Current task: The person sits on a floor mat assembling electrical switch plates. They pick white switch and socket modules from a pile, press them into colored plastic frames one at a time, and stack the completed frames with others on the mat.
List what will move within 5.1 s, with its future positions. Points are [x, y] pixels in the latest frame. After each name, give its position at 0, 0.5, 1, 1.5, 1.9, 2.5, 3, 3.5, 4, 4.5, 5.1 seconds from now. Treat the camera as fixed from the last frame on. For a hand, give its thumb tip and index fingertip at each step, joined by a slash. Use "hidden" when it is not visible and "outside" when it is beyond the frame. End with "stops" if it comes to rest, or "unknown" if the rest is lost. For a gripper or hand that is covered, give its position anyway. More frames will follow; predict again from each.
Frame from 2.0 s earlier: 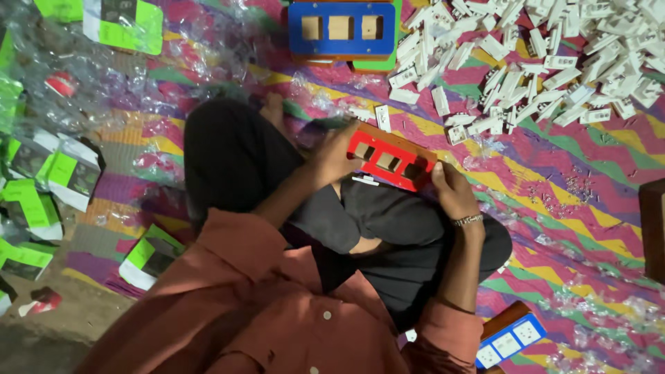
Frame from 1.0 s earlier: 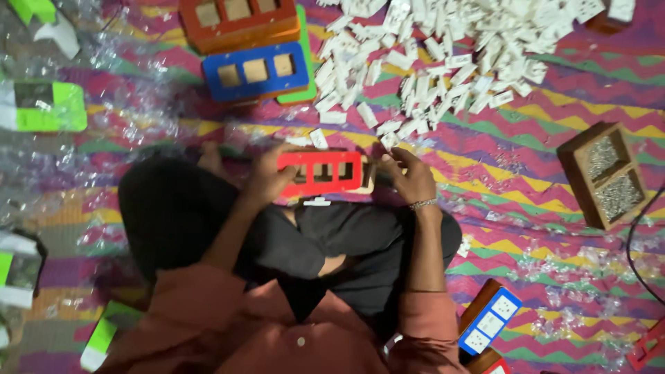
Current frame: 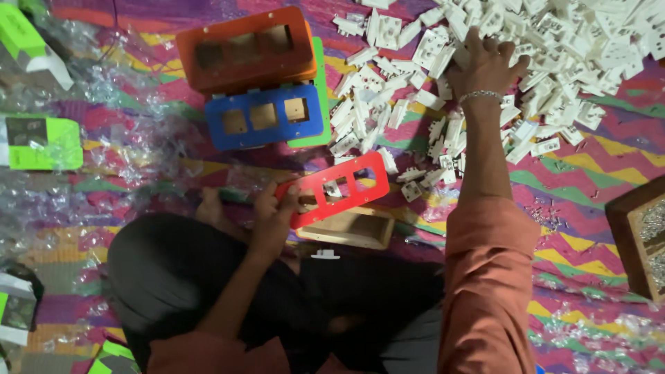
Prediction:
red three-slot faceplate: [335, 190] [343, 184] [348, 204] [373, 218] [347, 192] [359, 202] [350, 209] [357, 246] [359, 232] stops
white socket module: hidden hidden [411, 123] [377, 221] [327, 211] [331, 215] [323, 216] [334, 241] [336, 230] [340, 229] [340, 236]
left hand: [295, 191]/[297, 182] [303, 183]/[310, 176] [319, 198]/[323, 190] [337, 208]/[345, 198] [305, 202]/[317, 194] [306, 204]/[320, 199] [318, 215]/[318, 200] [337, 236]/[338, 224] [336, 227]/[335, 211] [337, 227]/[338, 209] [343, 235]/[343, 214]
right hand: [453, 71]/[470, 33] [448, 52]/[457, 20] [393, 115]/[404, 95] [361, 230]/[379, 223] [323, 229]/[333, 223] [331, 224]/[351, 203] [443, 222]/[448, 217] [509, 233]/[517, 230] [521, 226]/[531, 231] [377, 234]/[378, 230] [348, 233]/[351, 224]

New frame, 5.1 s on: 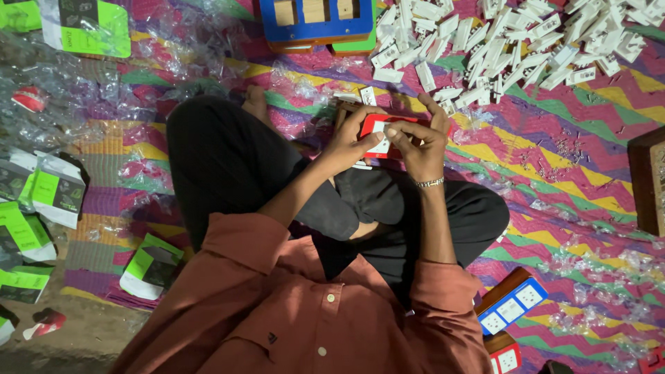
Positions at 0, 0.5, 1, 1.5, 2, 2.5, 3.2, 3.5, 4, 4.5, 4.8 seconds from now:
red three-slot faceplate: [398, 136] [398, 137] [395, 136] [395, 133] [374, 121] [339, 141] [338, 143] [347, 166] [365, 172] stops
white socket module: [380, 137] [379, 137] [381, 136] [382, 134] [359, 118] [353, 123] [360, 123] [362, 144] [372, 146] stops
left hand: [384, 136]/[385, 115] [383, 132]/[384, 114] [380, 135]/[384, 120] [382, 134]/[385, 120] [362, 118]/[355, 103] [346, 106]/[361, 101] [356, 119]/[374, 110] [354, 127]/[375, 115] [376, 132]/[386, 117] [374, 135]/[384, 118] [376, 128]/[387, 113]
right hand: [388, 134]/[393, 124] [387, 134]/[392, 125] [384, 140]/[405, 129] [386, 137]/[402, 125] [383, 133]/[390, 117] [537, 143]/[545, 142] [527, 122]/[534, 126] [402, 147]/[402, 143] [386, 139]/[387, 137] stops

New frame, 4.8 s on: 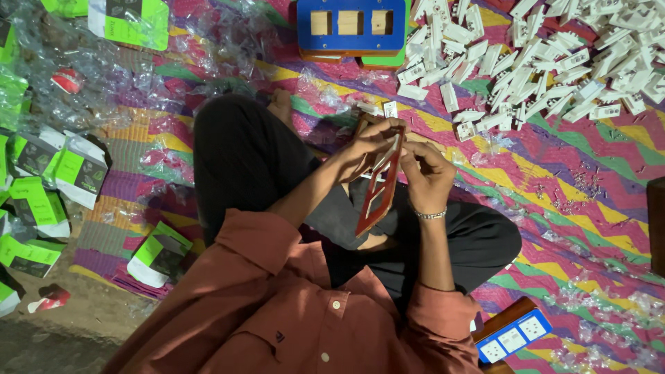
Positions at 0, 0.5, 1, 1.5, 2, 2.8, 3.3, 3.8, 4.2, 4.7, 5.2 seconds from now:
red three-slot faceplate: [380, 182] [382, 183] [379, 185] [384, 189] [380, 184] [385, 176] [373, 169] [414, 180] [416, 113] [410, 97] [416, 103]
white socket module: [384, 158] [383, 159] [381, 159] [384, 161] [384, 159] [383, 158] [378, 154] [386, 163] [388, 139] [392, 132] [396, 138]
left hand: [394, 140]/[407, 127] [392, 141]/[404, 127] [392, 142]/[405, 127] [392, 147]/[405, 132] [393, 145]/[406, 132] [387, 140]/[396, 127] [380, 143]/[392, 130] [387, 167]/[391, 143] [386, 138]/[384, 125] [395, 138]/[394, 105] [398, 145]/[398, 109]
right hand: [404, 152]/[404, 145] [402, 153]/[402, 146] [401, 151]/[401, 149] [413, 144]/[404, 146] [411, 146]/[402, 145] [403, 143]/[399, 141] [396, 143]/[396, 139] [401, 136]/[399, 138] [561, 157]/[565, 165] [553, 147]/[552, 150] [429, 155]/[428, 150]

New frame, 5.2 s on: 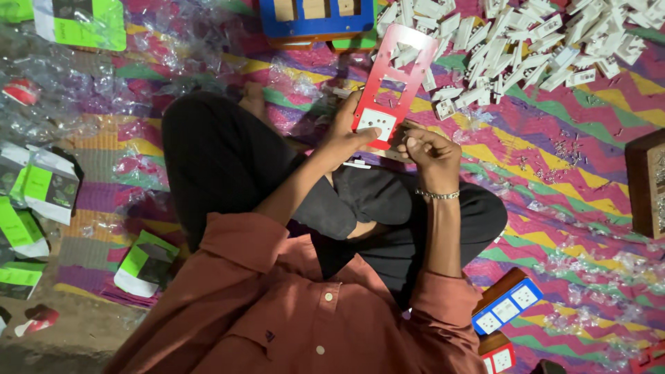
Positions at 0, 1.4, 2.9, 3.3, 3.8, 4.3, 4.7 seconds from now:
red three-slot faceplate: [394, 87] [392, 81] [389, 88] [389, 88] [392, 91] [392, 93] [399, 102]
left hand: [379, 132]/[376, 95] [363, 123]/[367, 90] [369, 125]/[380, 106] [369, 125]/[379, 104] [373, 127]/[384, 111] [372, 133]/[384, 112] [373, 141]/[382, 109]
right hand: [412, 139]/[410, 134] [400, 154]/[395, 146] [385, 134]/[387, 126] [380, 136]/[384, 132] [384, 138]/[388, 134] [386, 135]/[389, 135] [401, 124]/[397, 123]

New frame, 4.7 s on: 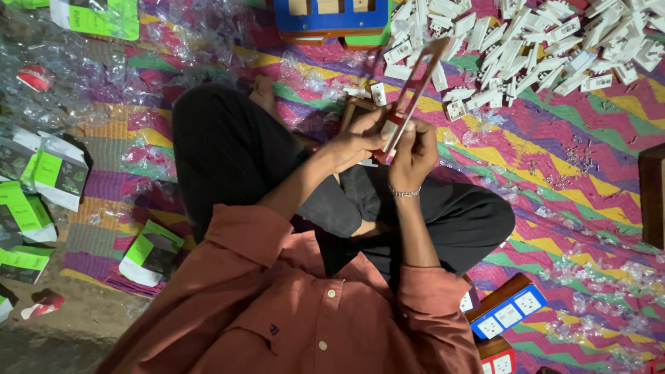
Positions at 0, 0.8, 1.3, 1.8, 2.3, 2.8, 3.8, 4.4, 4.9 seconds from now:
red three-slot faceplate: [412, 101] [402, 103] [383, 84] [390, 113] [394, 121] stops
white socket module: [391, 135] [372, 140] [359, 116] [362, 129] [366, 132] stops
assembled blue switchboard: [507, 312] [507, 312] [506, 301] [517, 307] [577, 288] [509, 183] outside hidden hidden
assembled red switchboard: [497, 360] [497, 360] [497, 360] [497, 360] [497, 360] [497, 360] [579, 312] [589, 105] hidden
assembled purple switchboard: [468, 300] [468, 300] [468, 300] [468, 300] [468, 300] [468, 300] [468, 300] [468, 300] [440, 301]
left hand: [382, 139]/[393, 107] [361, 137]/[379, 112] [357, 118]/[355, 81] [358, 137]/[363, 89] [422, 177]/[422, 135] [451, 172]/[460, 158] outside [548, 58]/[551, 10] unknown
right hand: [411, 124]/[407, 122] [389, 120]/[389, 125] [481, 283]/[525, 304] [504, 282]/[543, 304] [550, 257]/[602, 262] [464, 243]/[589, 243] [551, 250]/[626, 272] outside [405, 292]/[460, 316]

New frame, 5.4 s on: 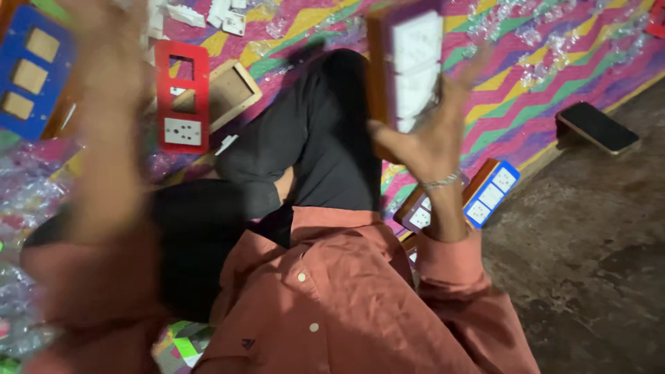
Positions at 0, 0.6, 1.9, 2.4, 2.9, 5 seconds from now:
assembled purple switchboard: [410, 73] outside hidden hidden hidden hidden
assembled purple switchboard: [419, 211] [445, 187] hidden hidden hidden hidden
assembled blue switchboard: [489, 195] [489, 195] [530, 186] [554, 155] outside hidden
right hand: [373, 123]/[437, 62] [418, 167]/[439, 162] [505, 181]/[579, 180] [518, 176]/[581, 171] [518, 28]/outside [428, 81]/outside

